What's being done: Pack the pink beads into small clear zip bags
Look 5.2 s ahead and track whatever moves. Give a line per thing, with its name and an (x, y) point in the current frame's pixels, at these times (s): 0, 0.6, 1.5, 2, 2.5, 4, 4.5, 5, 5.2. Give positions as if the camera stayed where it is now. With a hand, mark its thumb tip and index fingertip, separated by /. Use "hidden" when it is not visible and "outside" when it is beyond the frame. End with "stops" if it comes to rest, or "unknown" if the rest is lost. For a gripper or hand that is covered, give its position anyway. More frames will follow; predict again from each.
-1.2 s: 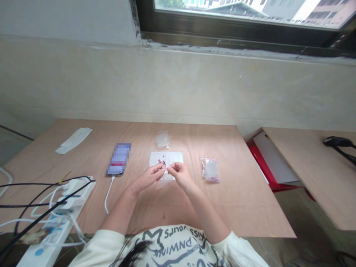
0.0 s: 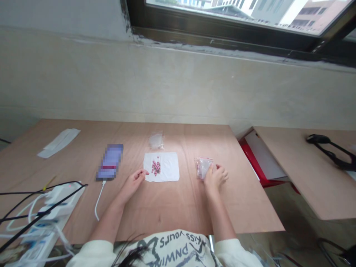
small clear zip bag: hidden (157, 139) (154, 141) (152, 159) (154, 175) (155, 180) (155, 183) (146, 163) (146, 162)
left hand: (147, 172)/(149, 174) (156, 147)/(160, 143) (153, 150)/(156, 149) (154, 163)/(159, 159) (155, 170)/(156, 180) (155, 187)/(162, 170) (158, 194)/(160, 171) (149, 171)/(146, 157) (149, 171)/(147, 157)
right hand: (213, 165)/(215, 165) (178, 174)/(177, 175) (182, 178)/(182, 181) (172, 162)/(167, 162) (165, 186)/(156, 177) (160, 186)/(161, 190) (163, 177)/(163, 183) (159, 157)/(157, 157) (160, 157)/(157, 157)

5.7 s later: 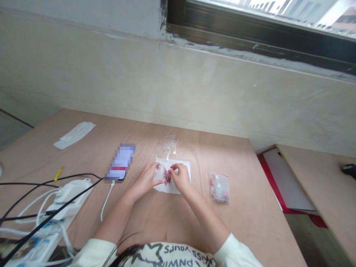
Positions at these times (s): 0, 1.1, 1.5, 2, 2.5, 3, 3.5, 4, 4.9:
left hand: (163, 182)/(162, 167) (163, 184)/(162, 170) (161, 188)/(162, 174) (162, 184)/(162, 171) stops
right hand: (171, 171)/(169, 170) (174, 180)/(173, 179) (171, 183)/(169, 183) (170, 176)/(169, 175) (169, 176)/(169, 177) (169, 173)/(169, 173) (169, 174)/(169, 174) (169, 171)/(168, 170) (171, 174)/(170, 174)

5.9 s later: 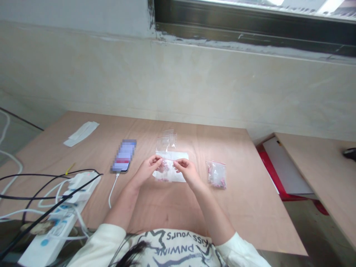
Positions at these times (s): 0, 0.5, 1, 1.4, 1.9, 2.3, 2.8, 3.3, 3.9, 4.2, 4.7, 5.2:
small clear zip bag: (167, 170) (170, 165) (169, 181) (175, 176) (218, 170) (216, 173) stops
small clear zip bag: hidden hidden hidden hidden hidden hidden (163, 139) (156, 142) (170, 173) (170, 177) (169, 172) (168, 171)
left hand: (164, 160)/(163, 161) (167, 160)/(165, 163) (171, 169)/(170, 174) (172, 169)/(171, 174) (171, 164)/(171, 166) (162, 166)/(162, 166) (163, 149)/(165, 144) (154, 148)/(158, 145) (171, 168)/(173, 169) (170, 174)/(169, 178) (167, 166)/(165, 170) (163, 172)/(173, 162)
right hand: (174, 162)/(175, 164) (176, 161)/(179, 165) (171, 169)/(175, 172) (178, 169)/(180, 173) (221, 169)/(219, 173) (224, 172)/(225, 172) (222, 170)/(221, 170) (207, 171)/(205, 171) (173, 169)/(171, 163) (174, 175)/(174, 172) (175, 167)/(176, 171) (175, 172)/(176, 175)

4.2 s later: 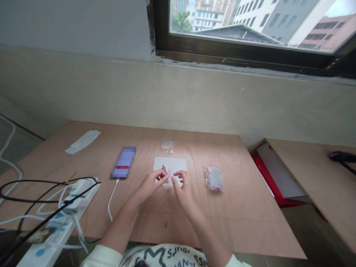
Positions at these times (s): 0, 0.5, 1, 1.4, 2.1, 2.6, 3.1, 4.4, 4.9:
small clear zip bag: (169, 180) (168, 175) (167, 174) (162, 170) (156, 175) stops
left hand: (169, 177)/(168, 181) (166, 170)/(164, 174) (162, 175)/(172, 166) (165, 176)/(167, 162) (158, 181)/(160, 170) (157, 180)/(158, 169) stops
right hand: (172, 177)/(173, 176) (173, 171)/(174, 175) (173, 175)/(174, 178) (173, 168)/(172, 170) (169, 176)/(166, 176) (167, 174)/(166, 174) stops

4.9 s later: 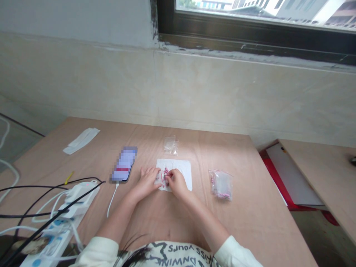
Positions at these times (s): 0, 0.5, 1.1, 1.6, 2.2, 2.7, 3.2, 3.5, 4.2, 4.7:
small clear zip bag: (160, 177) (159, 176) (160, 175) (160, 174) (160, 173) (163, 174) (171, 176) (176, 179) (177, 185) (181, 182)
left hand: (160, 183)/(162, 173) (160, 181)/(161, 171) (160, 179)/(161, 170) (162, 178)/(162, 170) (161, 178)/(161, 168) (166, 178)/(165, 168) (164, 170)/(164, 170) (169, 175)/(169, 176) (175, 179)/(174, 184) (176, 176)/(174, 180)
right hand: (168, 177)/(166, 177) (169, 172)/(168, 172) (169, 172)/(167, 170) (166, 171)/(164, 170) (172, 169)/(168, 170) (167, 172)/(165, 172) (177, 175)/(178, 170) (183, 175)/(185, 178) (181, 178)/(182, 181) (182, 182)/(180, 184)

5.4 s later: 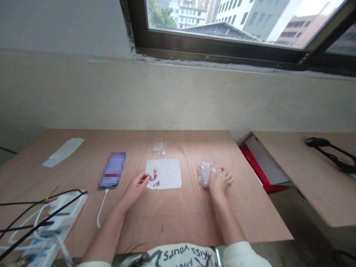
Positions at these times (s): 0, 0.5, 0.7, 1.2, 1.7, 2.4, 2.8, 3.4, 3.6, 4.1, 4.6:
small clear zip bag: hidden (158, 146) (157, 148) (155, 149) (164, 173) (166, 174) (163, 177) (165, 176) (164, 175) (165, 172) (166, 172)
left hand: (152, 177)/(152, 179) (156, 153)/(160, 147) (154, 154)/(160, 150) (152, 153)/(156, 149) (164, 185)/(168, 179) (167, 180)/(164, 184) (167, 188)/(164, 190) (167, 184)/(167, 186) (167, 186)/(165, 188) (167, 179)/(167, 183) (160, 179)/(159, 180)
right hand: (213, 171)/(219, 168) (210, 171)/(212, 169) (206, 174)/(208, 172) (203, 172)/(203, 171) (171, 177)/(171, 178) (168, 178)/(169, 185) (167, 185)/(169, 193) (167, 180)/(167, 187) (165, 182)/(165, 188) (166, 177)/(166, 183) (171, 180)/(172, 183)

